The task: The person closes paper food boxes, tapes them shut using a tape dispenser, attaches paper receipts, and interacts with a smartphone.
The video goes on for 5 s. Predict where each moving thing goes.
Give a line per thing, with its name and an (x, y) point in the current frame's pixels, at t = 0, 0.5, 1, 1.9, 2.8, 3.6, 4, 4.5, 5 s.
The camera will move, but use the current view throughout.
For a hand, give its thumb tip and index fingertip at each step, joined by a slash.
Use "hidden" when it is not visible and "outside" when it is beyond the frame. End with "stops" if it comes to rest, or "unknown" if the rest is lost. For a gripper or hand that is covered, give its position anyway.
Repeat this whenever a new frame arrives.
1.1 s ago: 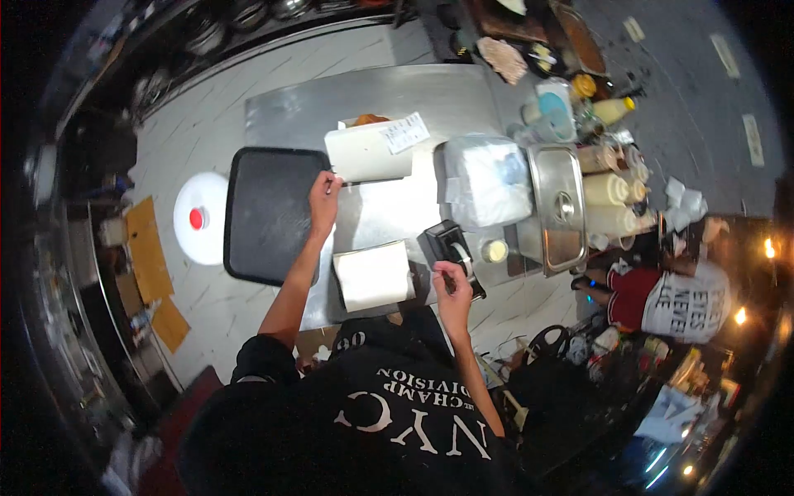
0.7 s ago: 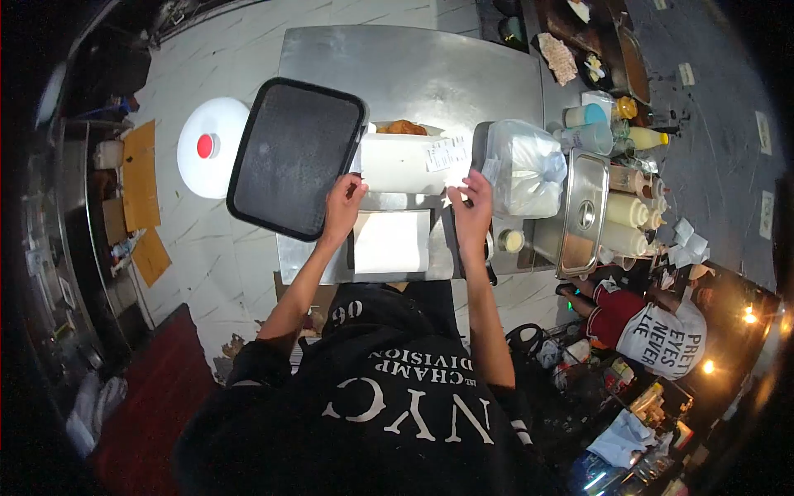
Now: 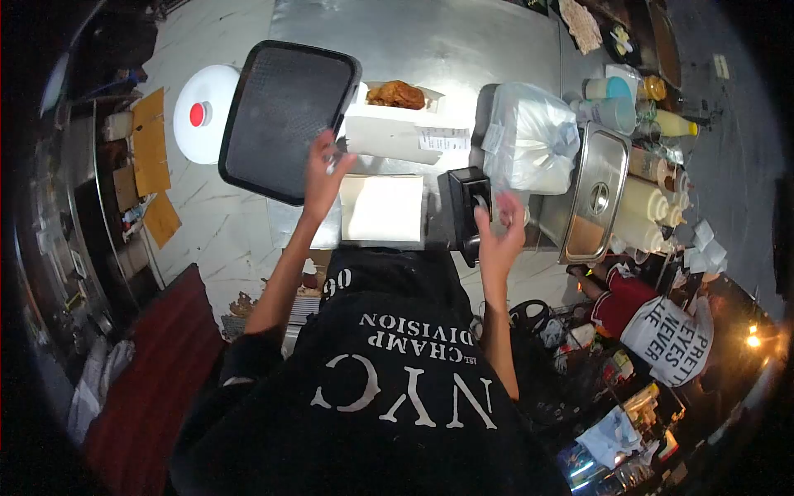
black plastic tray: (288, 120) (288, 120) (216, 176) (371, 301) hidden hidden hidden hidden hidden
white paper food box with receipt: (399, 126) (399, 126) (399, 126) (399, 126) (399, 126) (364, 122) (361, 120) (344, 115) (339, 110)
plain white closed paper food box: (382, 208) (382, 208) (382, 208) (382, 208) (382, 208) (390, 207) (403, 194) (421, 134) (441, 87)
left hand: (355, 159)/(329, 136) (312, 204)/(290, 196) (188, 248)/(195, 240) (341, 330)/(338, 326) (314, 221)/(310, 205) (337, 118)/(330, 70) (339, 122)/(364, 73) (317, 126)/(301, 83) (317, 119)/(303, 79)
right hand: (468, 211)/(503, 189) (466, 256)/(503, 236) (494, 280)/(508, 282) (408, 313)/(407, 305) (415, 215)/(438, 189) (382, 243)/(391, 238) (394, 220)/(409, 215) (408, 171)/(447, 155) (423, 128)/(449, 91)

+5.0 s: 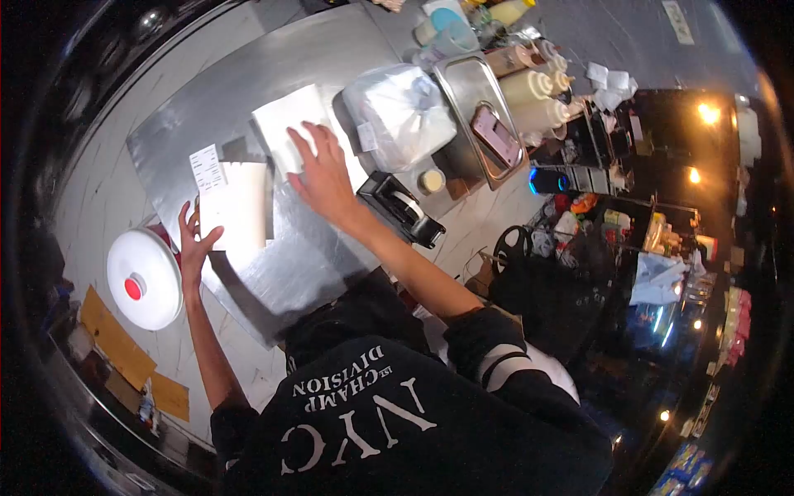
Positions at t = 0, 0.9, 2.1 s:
white paper food box with receipt: (233, 206) (242, 232) (243, 230)
left hand: (221, 228)/(189, 203) (241, 255)/(231, 267) (247, 253)/(250, 256)
right hand: (301, 175)/(299, 133) (503, 148)/(518, 122) (509, 144)/(511, 129)

